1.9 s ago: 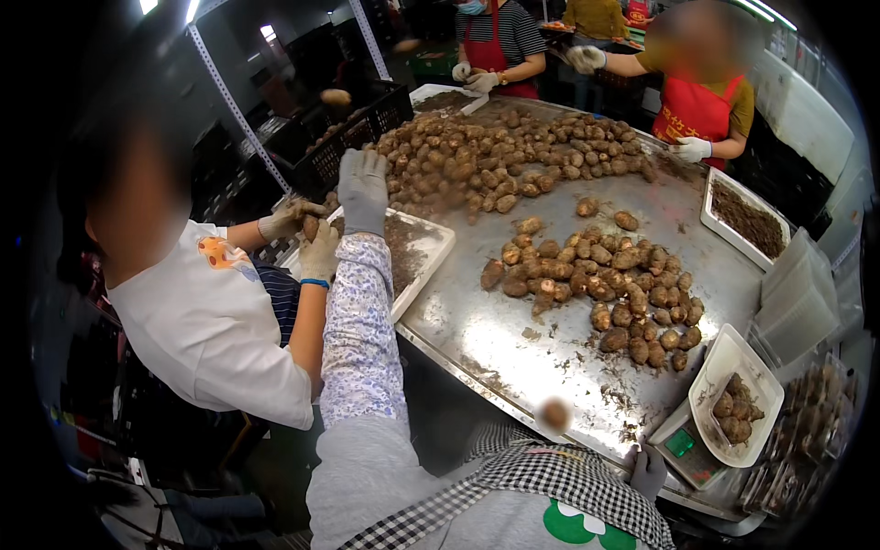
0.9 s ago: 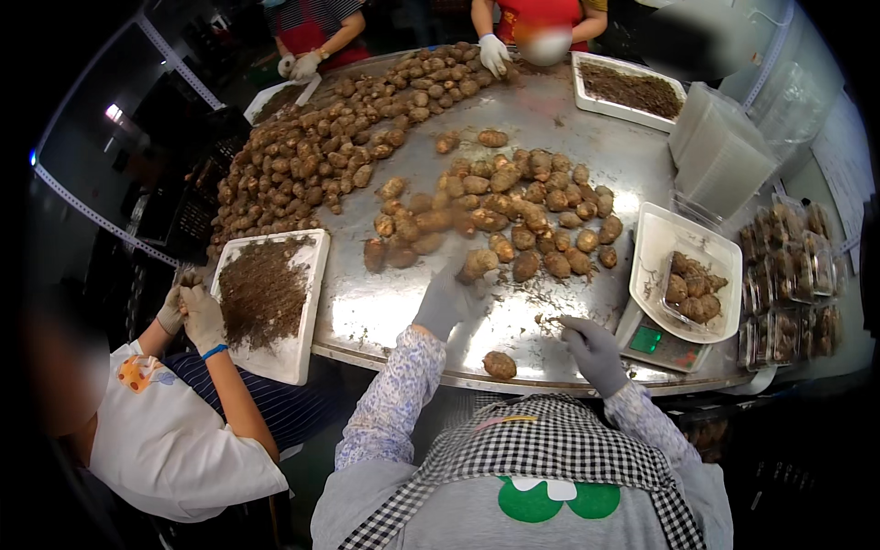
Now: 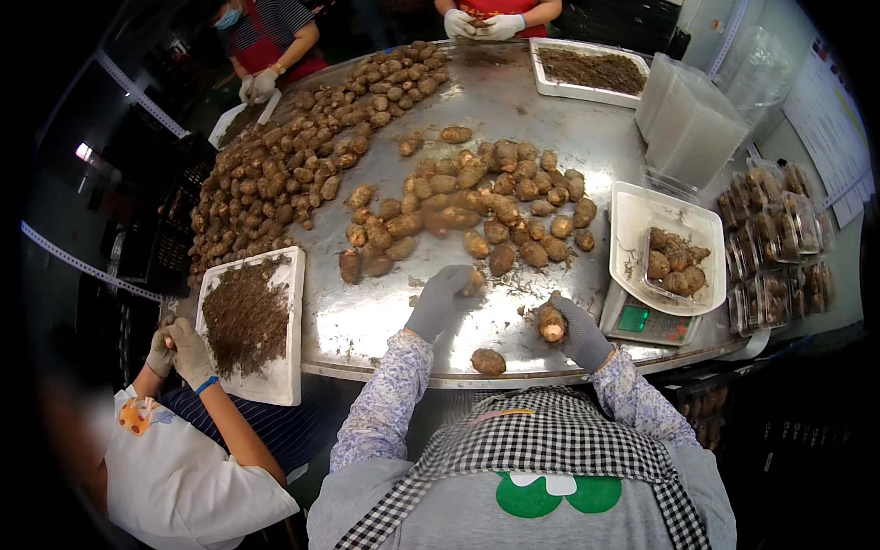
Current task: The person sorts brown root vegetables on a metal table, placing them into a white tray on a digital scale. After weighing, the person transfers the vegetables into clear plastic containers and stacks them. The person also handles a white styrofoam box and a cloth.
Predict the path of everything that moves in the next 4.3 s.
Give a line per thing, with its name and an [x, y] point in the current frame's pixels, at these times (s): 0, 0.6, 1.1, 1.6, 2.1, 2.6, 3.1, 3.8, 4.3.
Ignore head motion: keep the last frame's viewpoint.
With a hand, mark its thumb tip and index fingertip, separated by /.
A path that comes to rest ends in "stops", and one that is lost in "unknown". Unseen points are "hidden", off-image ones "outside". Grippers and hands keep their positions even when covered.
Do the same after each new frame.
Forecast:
brown taro root with pale tip: [551, 324] [558, 307] [686, 255] hidden hidden hidden hidden hidden hidden
small brown taro root: [473, 280] [580, 320] [698, 264] hidden hidden hidden hidden hidden hidden
round brown taro root: hidden hidden hidden hidden hidden hidden [705, 268] [608, 294] hidden
left hand: [471, 275]/[478, 275] [543, 283]/[561, 289] [586, 301]/[583, 278] [546, 299]/[546, 287] [520, 296]/[520, 290] [529, 294]/[526, 280] [526, 298]/[527, 287] [567, 319]/[557, 291] [475, 264]/[468, 255]
right hand: [554, 304]/[540, 306] [557, 328]/[566, 284] [683, 267]/[689, 236] [706, 231]/[720, 218] [770, 266]/[765, 258] [750, 292]/[743, 286] [712, 285]/[717, 254] [611, 311]/[615, 282] [573, 349]/[568, 336]

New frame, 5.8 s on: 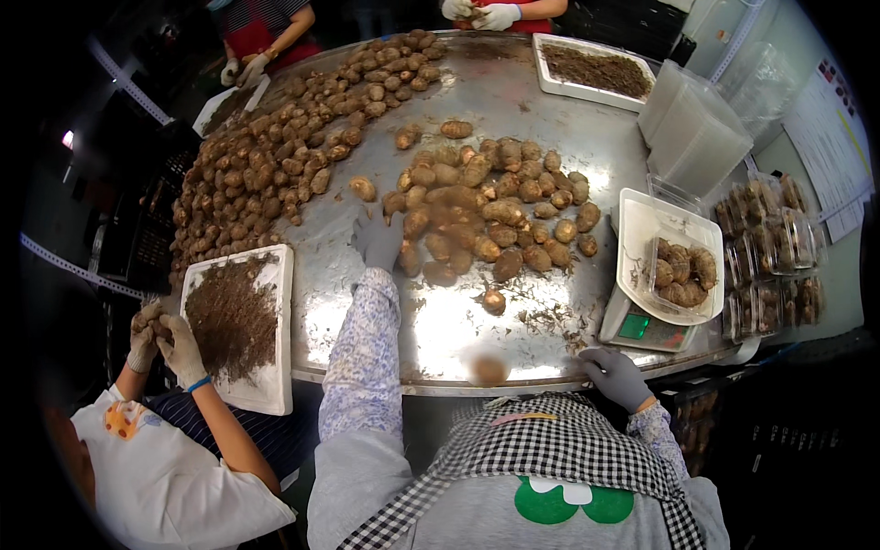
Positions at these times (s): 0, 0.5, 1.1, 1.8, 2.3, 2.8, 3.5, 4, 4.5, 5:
left hand: [399, 215]/[380, 205] [495, 215]/[491, 186] [568, 227]/[564, 210] [579, 254]/[577, 242] [533, 284]/[530, 275] [557, 286]/[556, 276] [546, 282]/[547, 274] [560, 269]/[561, 263] [635, 193]/[621, 182] [670, 253]/[675, 246]
right hand: [586, 367]/[584, 359] [558, 358]/[554, 346] [598, 376]/[595, 367] [617, 381]/[613, 376] [620, 384]/[616, 379] [701, 274]/[714, 253] [699, 288]/[701, 265] [696, 276]/[703, 259] [693, 276]/[696, 255] [735, 292]/[733, 278]

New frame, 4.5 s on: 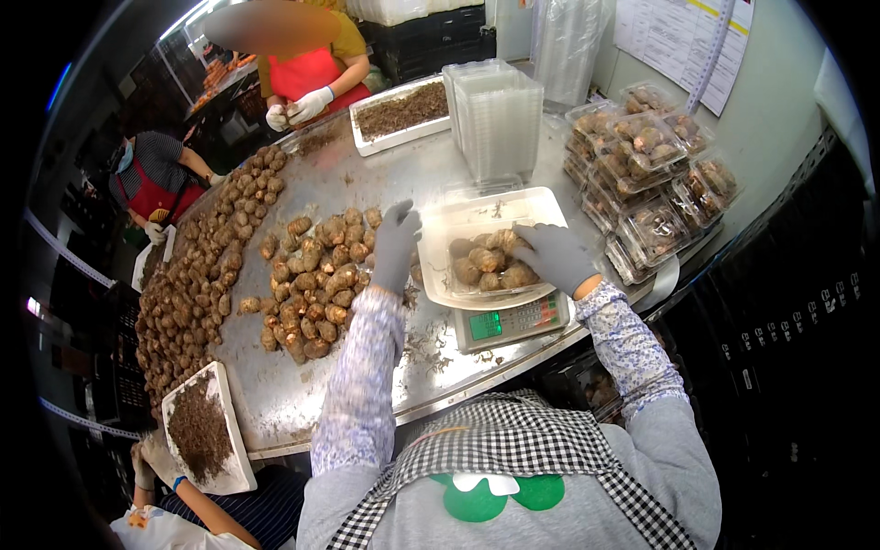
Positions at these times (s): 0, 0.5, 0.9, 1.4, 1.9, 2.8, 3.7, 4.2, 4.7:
clear plastic clamshell container: [492, 258] [502, 260] [493, 262] [548, 264] [664, 446] hidden hidden hidden hidden
clear plastic clamshell container: hidden hidden hidden hidden hidden hidden [494, 81] [505, 205] [492, 257]
left hand: [417, 213]/[414, 208] [460, 248]/[469, 238] [448, 285]/[445, 273] [493, 316]/[496, 298] [600, 346]/[604, 345] [451, 317]/[453, 315] [364, 368]/[366, 364] [388, 365]/[392, 365] [369, 322]/[356, 303]
right hand: [519, 251]/[518, 229] [579, 239]/[573, 226] [548, 276]/[548, 260] [608, 292]/[599, 269] [672, 460]/[662, 451] [581, 194]/[580, 186] [515, 72]/[515, 71] [529, 247]/[531, 243] [461, 342]/[448, 315]

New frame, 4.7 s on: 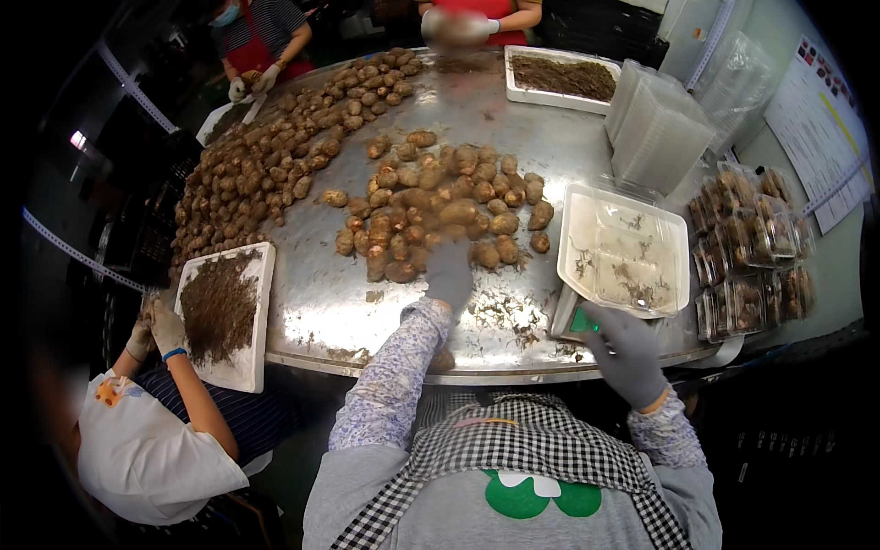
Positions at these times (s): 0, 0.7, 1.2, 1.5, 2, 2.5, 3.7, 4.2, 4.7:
oval brown taro root: hidden [469, 299] [475, 297] [475, 307] [403, 341] hidden [383, 336] stops
brown taro root: hidden hidden hidden hidden hidden [444, 280] [369, 328] hidden hidden
oval brown taro root: hidden hidden hidden hidden hidden hidden hidden [421, 273] [437, 283]
left hand: [465, 265]/[459, 241] [452, 289]/[480, 283] [472, 309]/[467, 285] [475, 320]/[463, 291] [409, 346]/[395, 334] [413, 289]/[414, 282] [359, 316]/[369, 308] [392, 294]/[403, 298] [423, 295]/[430, 279]
right hand: [587, 334]/[592, 304] [488, 309]/[484, 288] [505, 296]/[506, 287] [508, 296]/[512, 294] [475, 303]/[473, 287] [445, 291]/[449, 272] [408, 279]/[407, 262] [422, 285]/[425, 259] [453, 300]/[457, 259]

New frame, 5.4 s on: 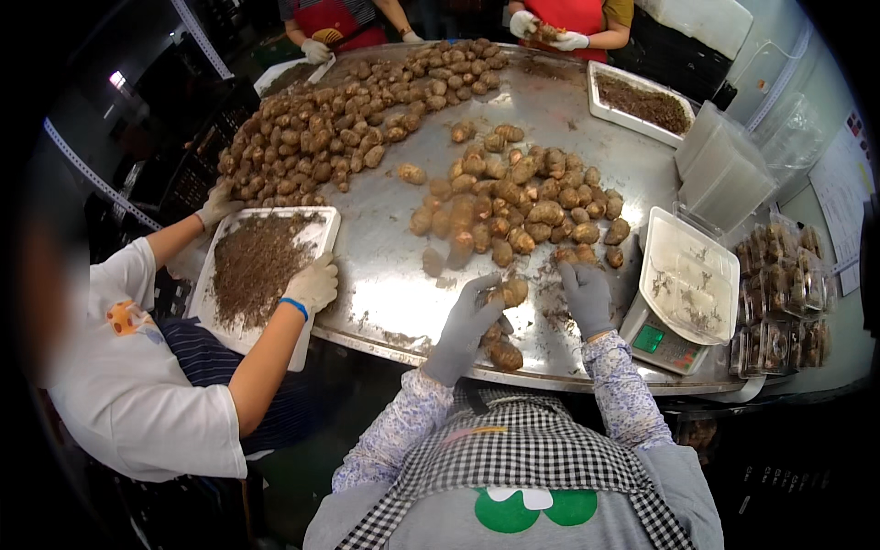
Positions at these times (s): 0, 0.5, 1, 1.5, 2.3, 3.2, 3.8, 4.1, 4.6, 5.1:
oval brown taro root: [495, 330] [495, 330] [495, 330] [481, 331] [463, 333] [425, 264] stops
brown taro root: hidden hidden [435, 344] hidden hidden [711, 286] stops
oval brown taro root: [510, 291] [427, 303] [442, 304] [487, 312] hidden [618, 287] [699, 308] stops
brown taro root with pale tip: hidden hidden hidden hidden hidden hidden hidden hidden [531, 265] [513, 286]
left hand: [498, 303]/[496, 283] [430, 304]/[428, 291] [454, 332]/[451, 303] [497, 329]/[483, 294] [451, 285]/[436, 272] [625, 308]/[625, 266] [634, 256]/[632, 242] [515, 241]/[509, 230] [524, 282]/[523, 254] [523, 294]/[520, 267]
right hand: [558, 274]/[556, 263] [507, 290]/[509, 290] [478, 305]/[474, 292] [506, 311]/[491, 297] [468, 330]/[464, 309] [703, 295]/[728, 273] [702, 322]/[705, 311] [616, 304]/[616, 292] [555, 279]/[551, 267] [536, 290]/[534, 272]

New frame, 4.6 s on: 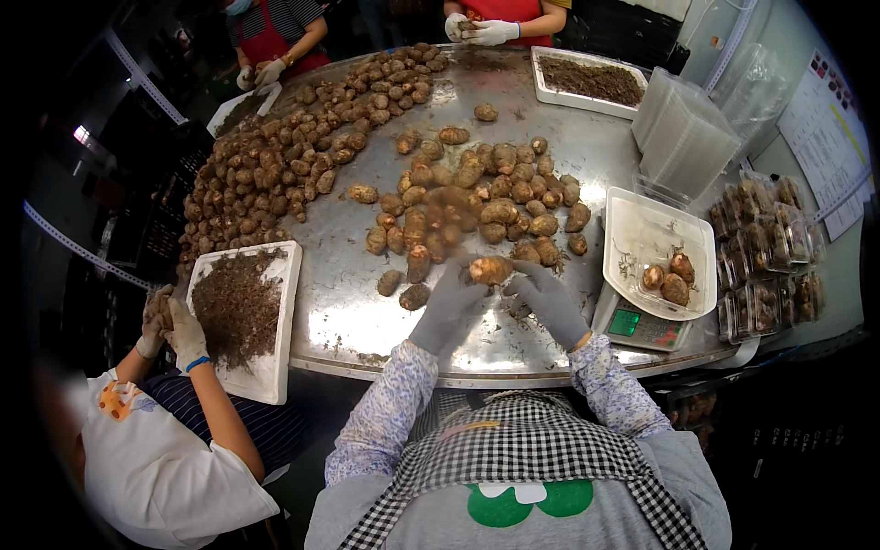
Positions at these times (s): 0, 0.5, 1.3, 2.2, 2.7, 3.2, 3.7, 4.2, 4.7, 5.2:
brown taro root with pale tip: [491, 269] [473, 295] [437, 308] [469, 327] [457, 306] [482, 326] [470, 326] [477, 334] [636, 282] [651, 274]
brown taro root: hidden hidden [459, 259] [482, 283] [442, 275] [449, 271] [449, 271] [449, 271] hidden hidden
round brown taro root: hidden [523, 253] [523, 253] [523, 253] [525, 253] [499, 274] [489, 286] [497, 295] [636, 244] [655, 256]
left hand: [484, 288]/[482, 260] [483, 302]/[479, 273] [420, 306]/[437, 292] [467, 285]/[478, 274] [455, 274]/[441, 262] [492, 290]/[486, 267] [487, 306]/[494, 283] [481, 294]/[504, 288] [641, 256]/[637, 228] [604, 215]/[600, 198]
right hand: [517, 280]/[514, 268] [496, 295]/[491, 278] [454, 302]/[457, 291] [493, 295]/[491, 271] [533, 267]/[537, 243] [507, 289]/[509, 262] [522, 281]/[529, 278] [519, 291]/[521, 285] [535, 334]/[535, 323] [555, 342]/[546, 325]

